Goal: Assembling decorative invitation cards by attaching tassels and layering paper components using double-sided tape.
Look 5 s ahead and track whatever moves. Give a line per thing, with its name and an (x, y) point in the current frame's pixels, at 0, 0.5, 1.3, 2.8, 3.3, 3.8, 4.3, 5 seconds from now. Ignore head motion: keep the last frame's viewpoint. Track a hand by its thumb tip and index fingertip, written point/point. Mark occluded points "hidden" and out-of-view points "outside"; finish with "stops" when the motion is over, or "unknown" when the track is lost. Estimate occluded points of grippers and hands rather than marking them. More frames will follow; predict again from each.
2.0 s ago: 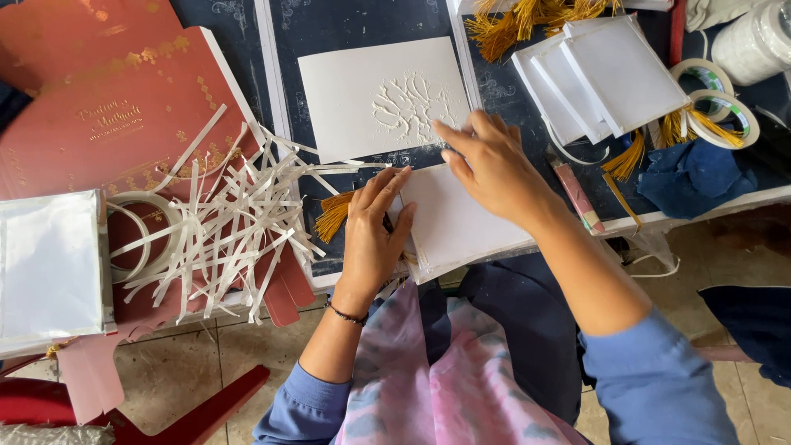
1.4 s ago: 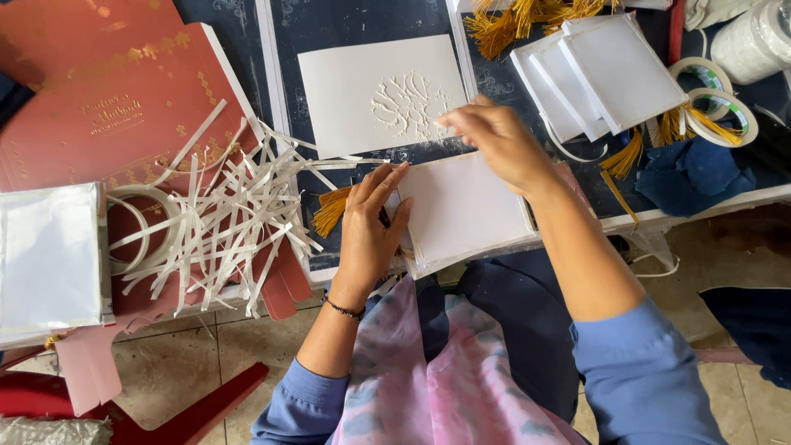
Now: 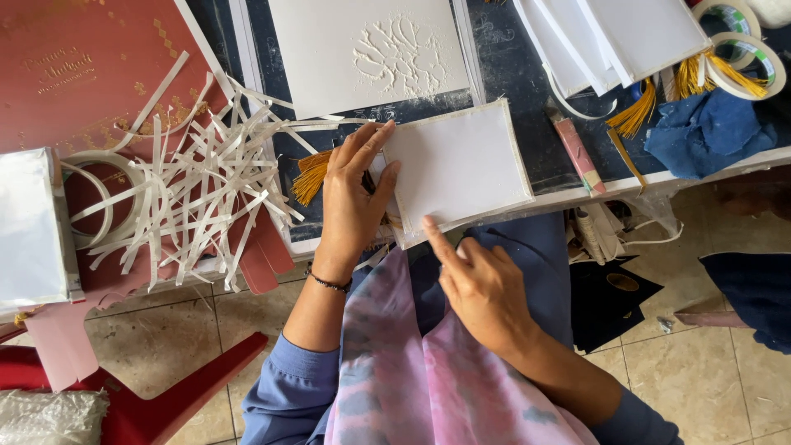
left hand: (394, 163)/(392, 120) (394, 162)/(392, 120) (396, 162)/(392, 122) (395, 162)/(393, 120) (394, 161)/(392, 119) (395, 163)/(393, 121) (397, 162)/(379, 126) (414, 152)/(391, 123)
right hand: (450, 258)/(422, 223) (485, 248)/(458, 213) (444, 95)/(418, 65) (465, 250)/(448, 214) (459, 251)/(443, 216) (507, 236)/(503, 196) (500, 236)/(492, 197) (535, 228)/(533, 191)

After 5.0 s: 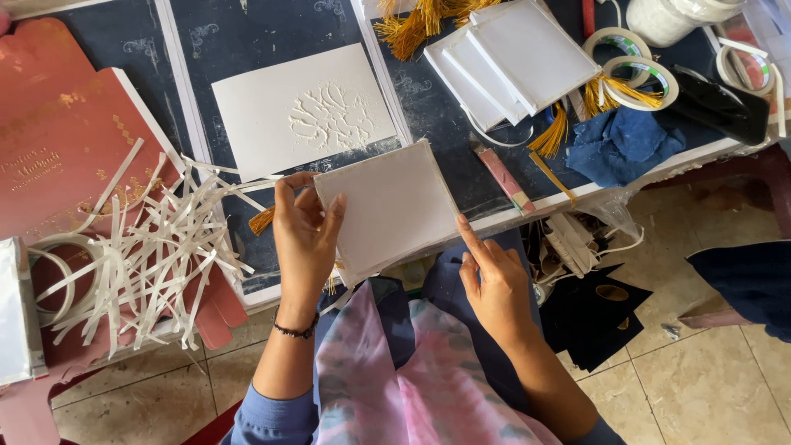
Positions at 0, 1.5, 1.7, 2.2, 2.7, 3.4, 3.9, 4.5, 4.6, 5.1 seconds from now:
white tape-edged card booklet: (389, 208) (390, 202) (381, 205) (384, 202) (379, 204) (382, 200) (382, 203) (374, 203) stops
pink craft knife: (503, 177) (503, 177) (503, 177) (496, 166) (505, 189) (485, 230) hidden hidden hidden hidden
left hand: (341, 200)/(317, 178) (298, 217)/(328, 229) (336, 222)/(330, 229) (342, 225)/(313, 189) (348, 245)/(341, 212) (355, 245)/(353, 217) stops
right hand: (471, 254)/(458, 220) (401, 240)/(376, 232) (395, 247)/(372, 234) (502, 163)/(504, 141) (499, 193)/(491, 172) (484, 232)/(461, 208) (473, 240)/(449, 215) (400, 282)/(371, 259) (400, 283)/(371, 258) (406, 281)/(375, 256)

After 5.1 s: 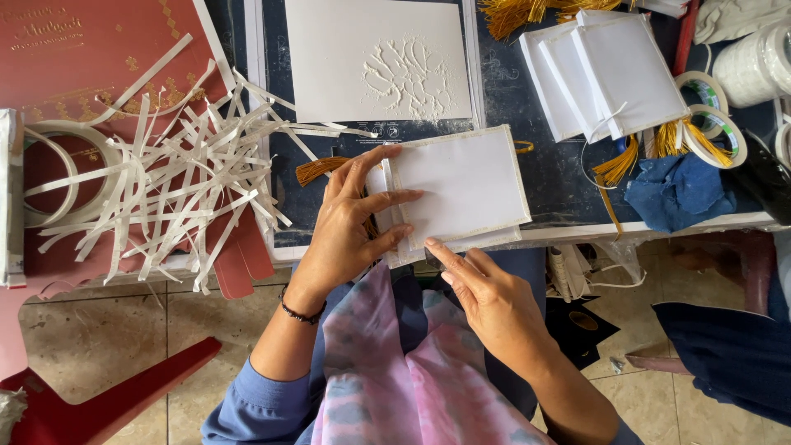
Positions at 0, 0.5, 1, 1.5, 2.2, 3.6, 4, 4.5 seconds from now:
pink craft knife: hidden (500, 253) (546, 240) (548, 241) hidden (540, 237) (528, 238) (510, 242)
left hand: (410, 227)/(421, 195) (413, 227)/(421, 197) (414, 226)/(424, 196) (415, 229)/(424, 196) (414, 230)/(426, 198) (473, 228)/(510, 216) (484, 235)/(511, 218) (460, 222)/(489, 209)
right hand: (453, 276)/(431, 242) (499, 262)/(488, 227) (548, 251)/(538, 218) (547, 251)/(534, 217) (549, 253)/(533, 218) (540, 248)/(523, 218) (528, 251)/(515, 224) (512, 256)/(496, 225)

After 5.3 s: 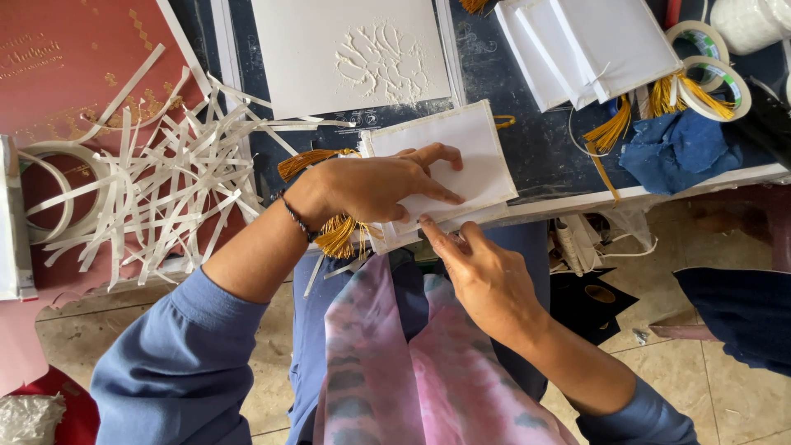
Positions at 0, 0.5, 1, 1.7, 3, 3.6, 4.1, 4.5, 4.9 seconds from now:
white tape-edged card booklet: (441, 168) (440, 165) (441, 165) (439, 165) (438, 165) (433, 163) (420, 168) stops
pink craft knife: hidden hidden (421, 241) hidden (446, 232) (522, 211) (527, 228) (542, 218) (523, 203)
left hand: (405, 215)/(462, 205) (394, 217)/(455, 204) (387, 224)/(444, 205) (395, 240)/(409, 215) (407, 237)/(404, 227) (425, 242)/(418, 220) (483, 211)/(486, 196) (497, 201)/(496, 201) (504, 199)/(496, 203)
right hand: (446, 250)/(422, 221) (430, 251)/(407, 223) (427, 248)/(402, 223) (429, 254)/(405, 230) (453, 247)/(440, 211) (522, 224)/(519, 190) (521, 225)/(511, 198) (513, 220)/(517, 220) (496, 207)/(500, 203)

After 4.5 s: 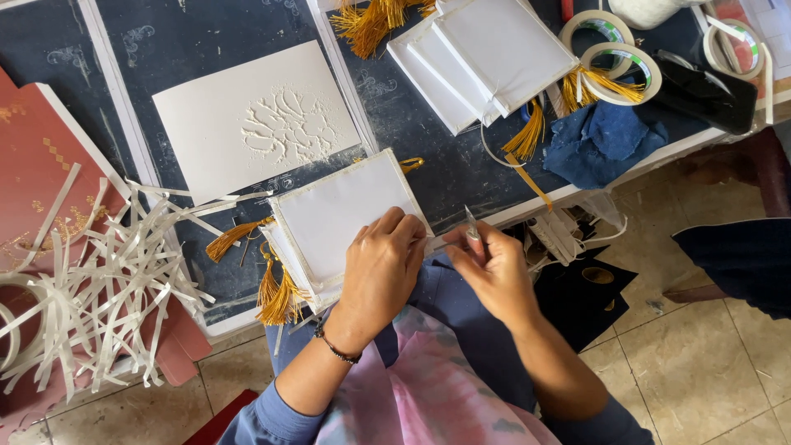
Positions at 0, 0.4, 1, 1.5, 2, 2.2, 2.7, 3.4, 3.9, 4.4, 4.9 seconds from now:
pink craft knife: (476, 242) (457, 230) (460, 222) (453, 231) (450, 231) (449, 233) (439, 230) (343, 278) (325, 291) (331, 290) (444, 223)
thin white tape backing strip: hidden hidden hidden hidden hidden hidden (284, 323) (233, 355) (241, 303) (197, 302) hidden
left hand: (421, 240)/(419, 240) (425, 237)/(419, 242) (425, 241)/(424, 244) (424, 242)/(422, 245) (419, 238)/(419, 243) (395, 228)/(392, 232) (266, 331)/(264, 335) (310, 307)/(310, 314) (309, 309)/(312, 315) (266, 319)/(273, 327) (116, 320)/(40, 304)
right hand: (448, 249)/(453, 248) (431, 239)/(435, 234) (463, 227)/(447, 212) (458, 237)/(451, 229) (458, 237)/(456, 230) (457, 237)/(452, 231) (454, 236)/(471, 245) (354, 282)/(367, 275) (345, 288)/(355, 288) (358, 287)/(361, 291) (435, 226)/(433, 227)

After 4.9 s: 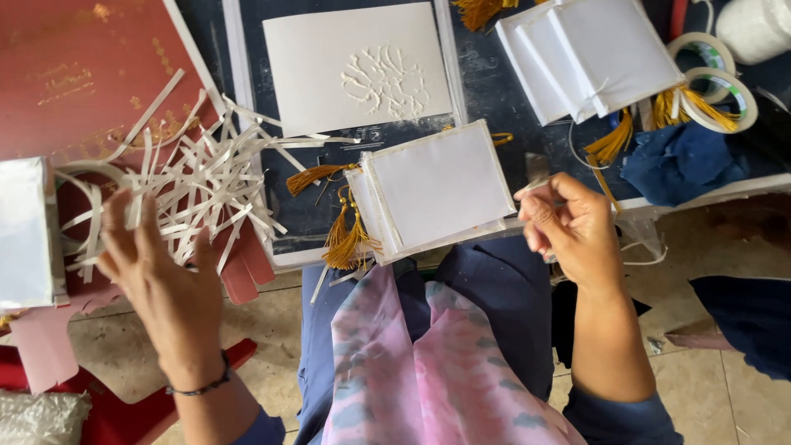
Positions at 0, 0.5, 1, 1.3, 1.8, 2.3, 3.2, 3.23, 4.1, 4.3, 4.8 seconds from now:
white tape-edged card booklet: (439, 187) (432, 184) (432, 187) (431, 186) (428, 179) (424, 186) (426, 177) (428, 176) (430, 176) (431, 176) (419, 182)
pink craft knife: (543, 198) (532, 205) (547, 182) (535, 167) stops
left hand: (203, 225)/(146, 190) (383, 243)/(385, 213) (369, 263)/(377, 244) (387, 261)/(369, 222) (385, 252)/(369, 215) (385, 243)/(372, 196) (382, 243)/(377, 203) (382, 242)/(377, 202) (382, 249)/(379, 202) (382, 248)/(379, 201) (371, 226)/(378, 208)
right hand: (526, 201)/(521, 202) (505, 200)/(508, 207) (530, 185)/(542, 174) (485, 243)/(497, 201) (497, 210)/(509, 162) (375, 124)/(383, 95) (478, 178)/(436, 174) (467, 198)/(430, 186) (418, 266)/(384, 231) (429, 266)/(395, 229) (431, 172)/(413, 123)

